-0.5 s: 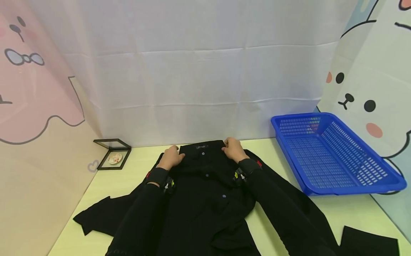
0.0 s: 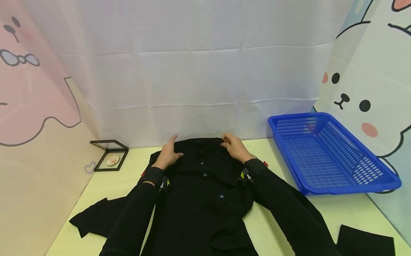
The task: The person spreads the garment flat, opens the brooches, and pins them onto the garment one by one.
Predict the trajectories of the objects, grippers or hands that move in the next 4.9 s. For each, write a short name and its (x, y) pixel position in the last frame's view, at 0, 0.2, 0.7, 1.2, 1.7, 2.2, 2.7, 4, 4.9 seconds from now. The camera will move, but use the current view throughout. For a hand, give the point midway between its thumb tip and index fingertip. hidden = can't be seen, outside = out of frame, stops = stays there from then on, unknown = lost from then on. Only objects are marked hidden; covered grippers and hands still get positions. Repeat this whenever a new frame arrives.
black button-up shirt: (201, 198) (201, 198) (201, 197) (201, 192) (201, 187) (201, 187) (200, 194) (202, 197) (202, 198)
left hand: (180, 145) (182, 150) (183, 141) (179, 131) (177, 122) (177, 123) (178, 140) (178, 149) (139, 192)
right hand: (221, 144) (221, 146) (222, 143) (224, 132) (226, 123) (226, 123) (226, 137) (224, 142) (213, 184)

